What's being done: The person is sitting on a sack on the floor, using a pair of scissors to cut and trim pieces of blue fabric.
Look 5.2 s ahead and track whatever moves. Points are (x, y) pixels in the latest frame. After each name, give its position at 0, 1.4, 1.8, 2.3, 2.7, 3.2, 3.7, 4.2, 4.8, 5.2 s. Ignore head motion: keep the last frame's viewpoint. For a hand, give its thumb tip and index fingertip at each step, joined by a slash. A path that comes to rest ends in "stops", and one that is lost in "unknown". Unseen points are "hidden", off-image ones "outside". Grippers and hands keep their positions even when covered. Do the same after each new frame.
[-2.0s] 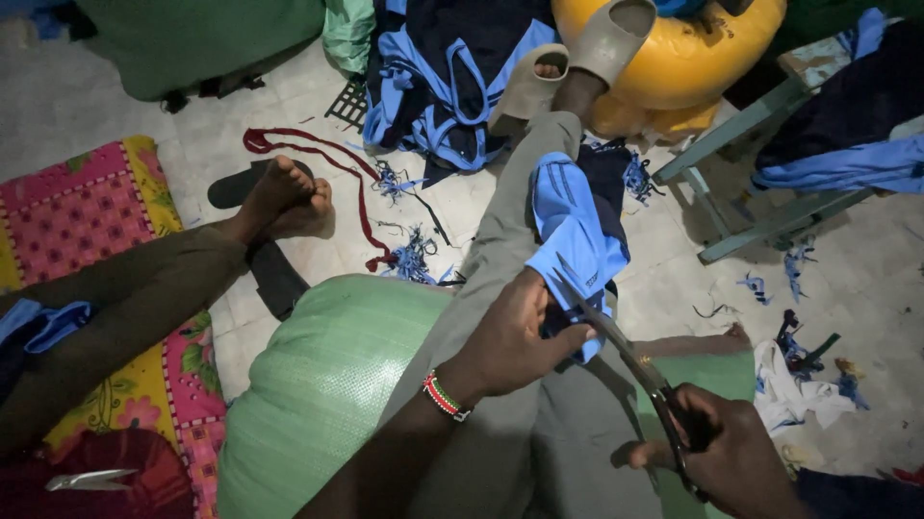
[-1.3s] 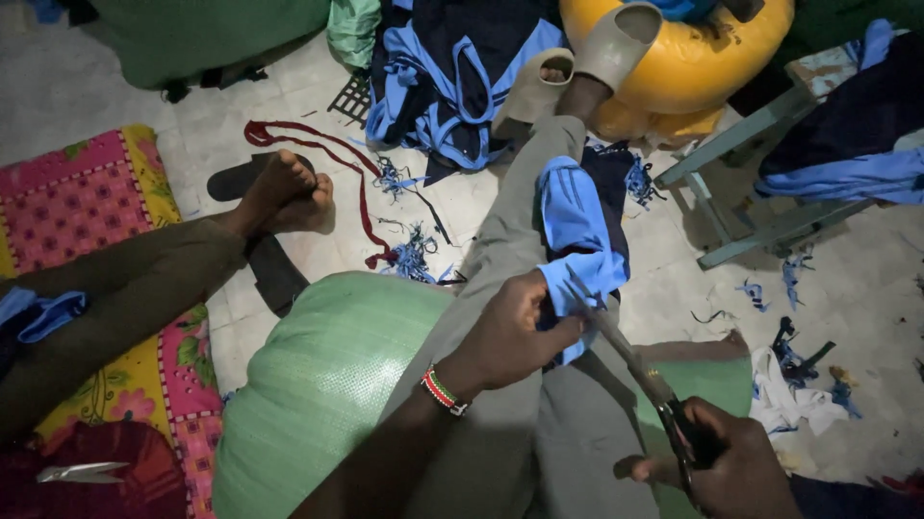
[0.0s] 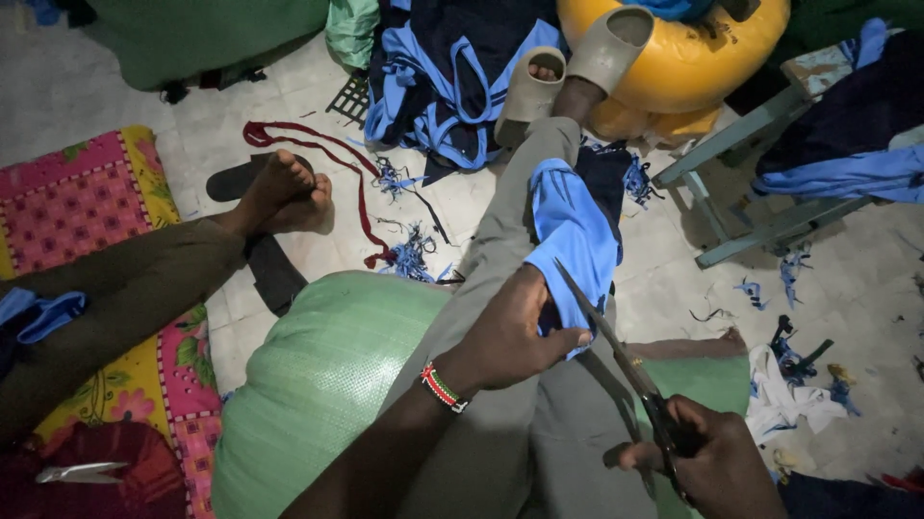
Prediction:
large black-handled scissors: (637, 375) (637, 378) (630, 374) (625, 364) (632, 352) (628, 262) (634, 252) (630, 249) (672, 230) (661, 193)
light blue and navy garment: (577, 242) (581, 240) (580, 240) (580, 241) (580, 243) (582, 243) (579, 274) (578, 269) (604, 247) (599, 248)
left hand: (593, 329)/(572, 299) (594, 337)/(566, 309) (596, 338)/(569, 310) (590, 341)/(572, 310) (587, 347)/(569, 316) (596, 343)/(573, 340) (591, 210)/(561, 196) (596, 206)/(582, 204) (596, 179)/(589, 175) (588, 231)/(601, 220)
right hand: (618, 451)/(679, 449) (618, 456)/(681, 456) (607, 447)/(672, 446) (607, 432)/(666, 441) (617, 422)/(687, 422) (589, 309)/(615, 330) (600, 315)/(614, 329) (606, 310)/(615, 320) (641, 287)/(653, 293) (599, 252)/(618, 261)

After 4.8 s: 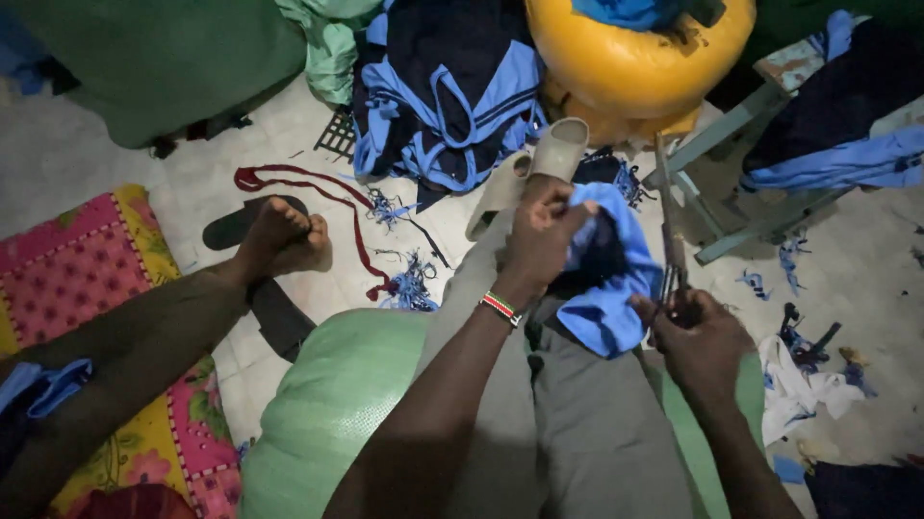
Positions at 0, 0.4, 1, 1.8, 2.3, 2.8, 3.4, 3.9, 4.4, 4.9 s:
large black-handled scissors: (671, 248) (657, 213) (678, 255) (694, 261) (613, 236) (500, 269) (502, 273) (506, 273) (501, 276) (534, 277)
light blue and navy garment: (606, 271) (602, 272) (599, 287) (586, 269) (492, 291) (462, 313) (505, 309) (481, 307) (456, 307) (476, 321)
left hand: (591, 206)/(584, 202) (589, 257)/(600, 246) (553, 255)/(544, 250) (527, 193)/(515, 187) (387, 276)/(394, 264) (392, 357)/(383, 312) (475, 310)/(473, 314) (402, 274)/(405, 275) (345, 315)/(341, 289) (443, 336)/(437, 304)
right hand: (648, 306)/(661, 311) (602, 276)/(622, 282) (630, 290)/(643, 293) (639, 285)/(655, 290) (559, 315)/(577, 309) (526, 349)/(531, 329) (519, 356)/(526, 338) (519, 353)/(530, 340) (504, 359)/(527, 343) (559, 358)/(568, 331)

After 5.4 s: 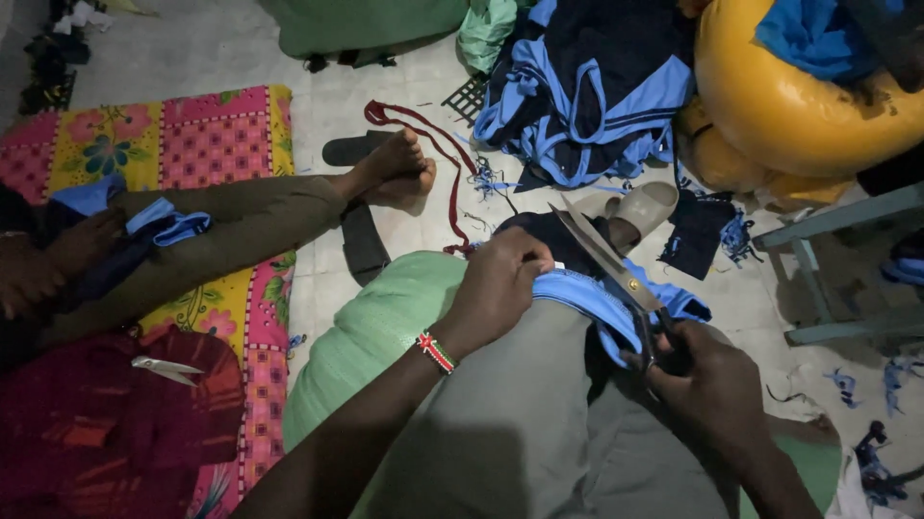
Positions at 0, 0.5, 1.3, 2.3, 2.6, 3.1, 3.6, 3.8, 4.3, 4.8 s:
large black-handled scissors: (630, 285) (657, 313) (665, 308) (667, 306) (647, 302) (625, 266) (619, 266) (635, 287) (642, 296) (646, 294)
light blue and navy garment: (589, 288) (591, 285) (586, 285) (579, 285) (578, 284) (556, 279) (573, 280) (573, 280) (573, 280) (586, 286)
left hand: (542, 259)/(549, 269) (533, 272)/(549, 270) (531, 275)/(535, 261) (515, 262)/(520, 269) (517, 262)/(523, 269) (466, 256)/(471, 256) (352, 229)/(363, 223) (343, 230)/(353, 219) (529, 297)/(538, 246) (526, 284)/(531, 293)
right hand: (637, 364)/(661, 339) (691, 398)/(711, 360) (741, 399)/(735, 371) (741, 396)/(746, 370) (717, 391)/(739, 348) (633, 350)/(669, 315) (639, 351)/(649, 326) (640, 369)/(655, 344) (642, 373)/(653, 358) (643, 367)/(655, 364)

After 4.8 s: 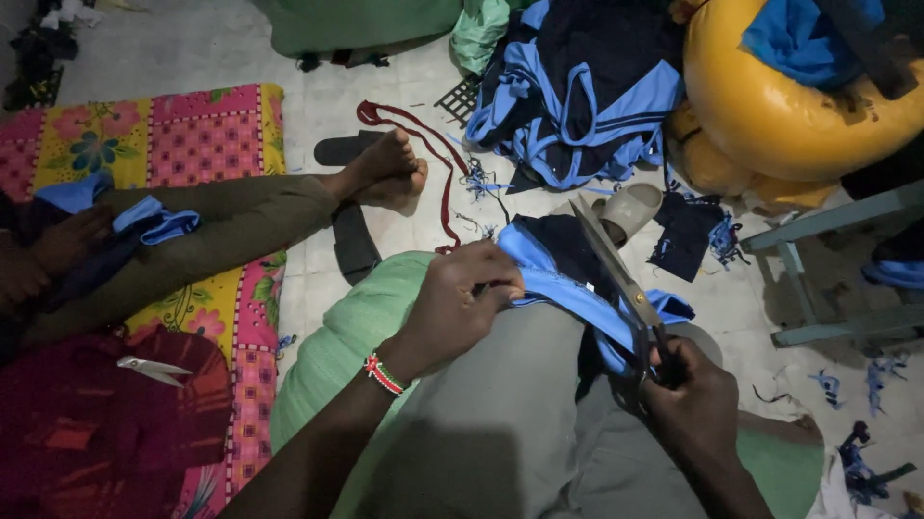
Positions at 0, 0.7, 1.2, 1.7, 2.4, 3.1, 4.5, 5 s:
large black-handled scissors: (634, 294) (648, 248) (595, 188) (602, 193) (613, 206) (617, 212) (634, 222) (674, 318)
light blue and navy garment: (575, 285) (577, 286) (558, 277) (572, 281) (567, 278) (573, 283) (583, 287) (595, 299)
left hand: (515, 282)/(520, 292) (533, 233)/(540, 246) (536, 230)/(550, 225) (546, 258)/(550, 257) (533, 236)/(540, 244) (552, 249)/(561, 255) (554, 239)/(556, 249) (545, 247)/(555, 247)
right hand: (630, 367)/(643, 363) (627, 334)/(656, 315) (556, 260)/(583, 265) (554, 249)/(578, 258) (560, 249)/(582, 260) (569, 246)/(583, 256) (630, 309)/(658, 289) (735, 410)/(753, 377)

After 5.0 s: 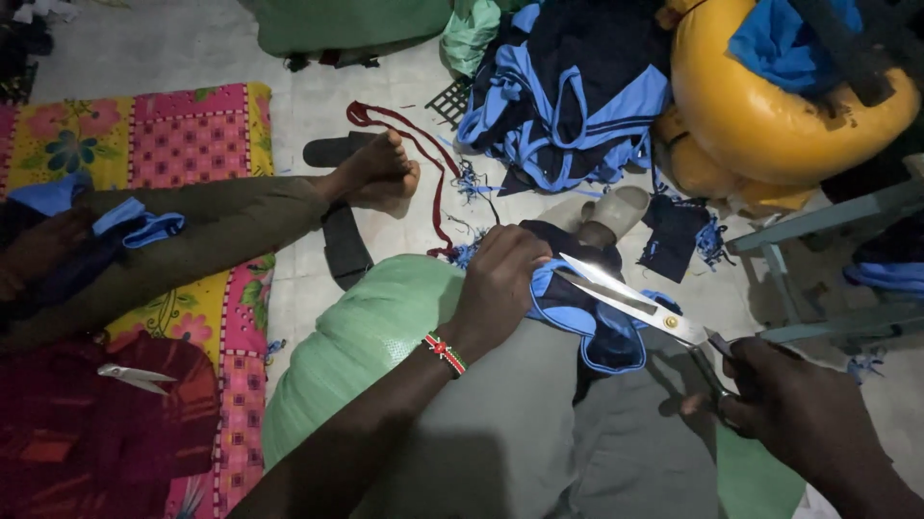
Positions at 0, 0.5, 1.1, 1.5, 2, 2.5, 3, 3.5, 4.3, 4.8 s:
large black-handled scissors: (666, 320) (659, 317) (571, 202) (601, 213) (609, 212) (621, 238) (594, 241) (590, 241) stops
light blue and navy garment: (589, 303) (588, 302) (538, 280) (554, 278) (553, 281) (540, 286) (541, 295) (537, 289) stops
left hand: (540, 251)/(550, 251) (526, 246)/(537, 254) (510, 222)/(513, 222) (377, 161)/(367, 169) (493, 240)/(448, 183) (513, 318)/(513, 303) (534, 287)/(538, 267) (498, 243)/(506, 255) (434, 247)/(435, 243) (369, 231)/(372, 241)
right hand: (725, 411)/(743, 378) (726, 399)/(735, 369) (550, 270)/(574, 269) (556, 266)/(572, 278) (564, 270)/(578, 280) (567, 315)/(591, 304) (557, 315)/(583, 316) (560, 313)/(584, 316) (559, 311)/(580, 314) (556, 312)/(575, 313)

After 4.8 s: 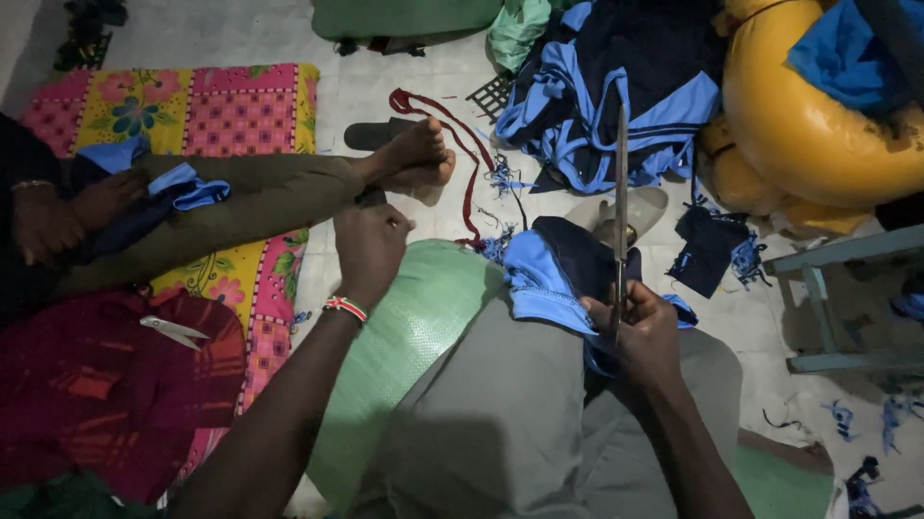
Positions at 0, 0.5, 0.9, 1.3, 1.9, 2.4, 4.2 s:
large black-handled scissors: (621, 242) (618, 257) (836, 215) (913, 307) (659, 276) (879, 246) hidden
light blue and navy garment: (560, 281) (565, 277) (644, 296) (642, 279) (595, 252) (667, 283) (850, 388)
left hand: (406, 211)/(408, 221) (501, 249)/(534, 196) (544, 230)/(559, 219) (620, 186)/(628, 184) (595, 170)/(549, 184) (537, 235)/(546, 223) (705, 183)/(696, 198)
right hand: (583, 307)/(601, 310) (574, 327)/(593, 319) (747, 305)/(747, 313) (807, 306)/(813, 312) (598, 336)/(617, 310) (812, 326)/(803, 316) outside

